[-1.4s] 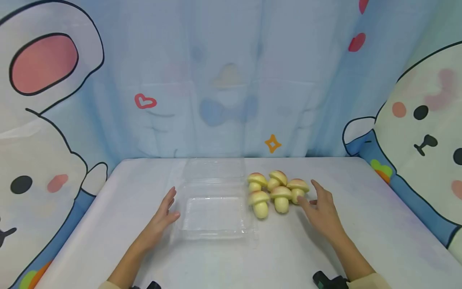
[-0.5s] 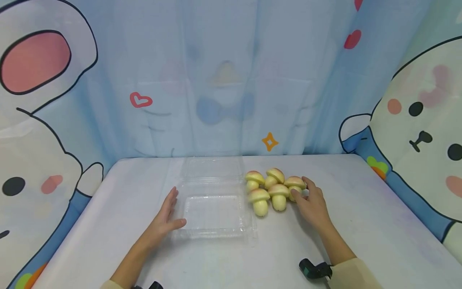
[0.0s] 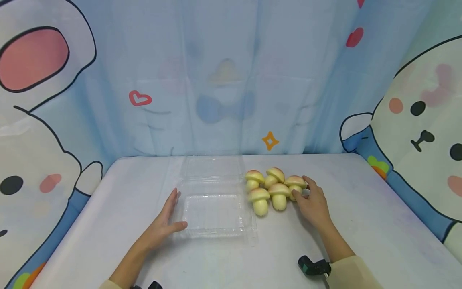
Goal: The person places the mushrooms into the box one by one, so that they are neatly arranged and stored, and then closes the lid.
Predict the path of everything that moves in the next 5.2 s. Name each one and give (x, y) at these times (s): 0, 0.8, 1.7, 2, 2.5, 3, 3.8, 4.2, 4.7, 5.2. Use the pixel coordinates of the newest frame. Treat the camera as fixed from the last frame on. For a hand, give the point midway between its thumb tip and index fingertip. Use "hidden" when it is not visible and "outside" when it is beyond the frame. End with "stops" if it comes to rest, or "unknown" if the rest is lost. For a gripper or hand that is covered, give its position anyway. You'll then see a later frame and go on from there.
yellow mushroom with pink cap: (295, 186) (300, 187) (307, 180) (305, 176) (291, 173) (278, 173) (257, 174) (250, 173) (241, 175) (227, 180)
right hand: (310, 182) (316, 182) (324, 176) (321, 173) (308, 170) (294, 170) (273, 172) (265, 172) (256, 174) (242, 178)

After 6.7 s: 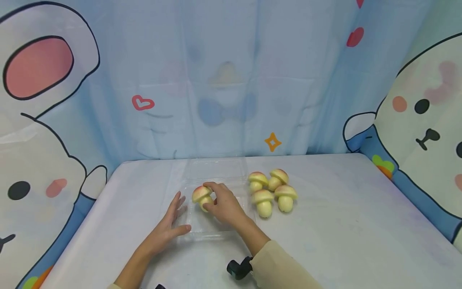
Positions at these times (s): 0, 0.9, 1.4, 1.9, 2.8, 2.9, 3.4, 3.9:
right hand: (217, 193) (211, 195) (212, 194) (221, 189) (243, 179) (246, 178) (262, 172) (273, 172)

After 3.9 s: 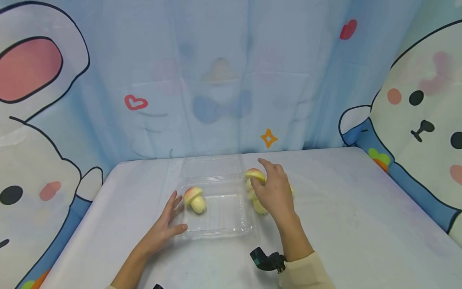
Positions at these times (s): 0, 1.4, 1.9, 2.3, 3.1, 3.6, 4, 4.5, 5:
yellow mushroom with pink cap: hidden (281, 192) (280, 192) (281, 191) (284, 185) (277, 173) (267, 171) (259, 171) (249, 172)
right hand: (269, 168) (293, 181) (293, 185) (293, 185) (299, 179) (289, 169) (280, 167) (273, 167) (262, 168)

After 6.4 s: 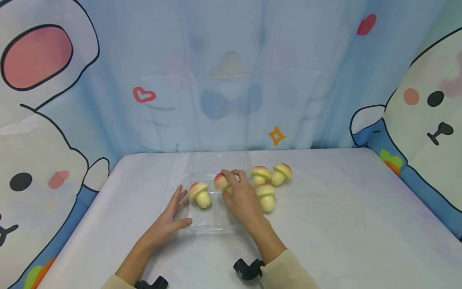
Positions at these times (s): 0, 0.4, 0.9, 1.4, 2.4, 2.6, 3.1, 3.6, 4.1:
yellow mushroom with pink cap: (224, 184) (222, 186) (219, 189) (219, 192) stops
right hand: (236, 181) (233, 183) (231, 185) (232, 187) (234, 183) (236, 181) (242, 175) (254, 170) (269, 168)

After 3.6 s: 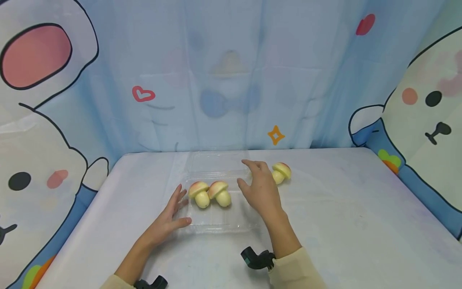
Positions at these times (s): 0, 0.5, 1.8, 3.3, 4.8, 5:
yellow mushroom with pink cap: (265, 197) (265, 197) (264, 196) (268, 192) (269, 177) (265, 176)
right hand: (253, 169) (268, 167) (275, 186) (280, 184) (281, 170) (279, 170)

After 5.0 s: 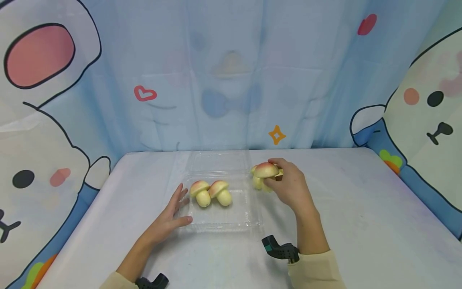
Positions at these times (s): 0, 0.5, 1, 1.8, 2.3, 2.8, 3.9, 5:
yellow mushroom with pink cap: (266, 175) (261, 174) (255, 175) (245, 178) (243, 180) (241, 182) (240, 186) (239, 189)
right hand: (279, 169) (273, 169) (268, 169) (257, 173) (255, 175) (252, 177) (252, 181) (251, 183)

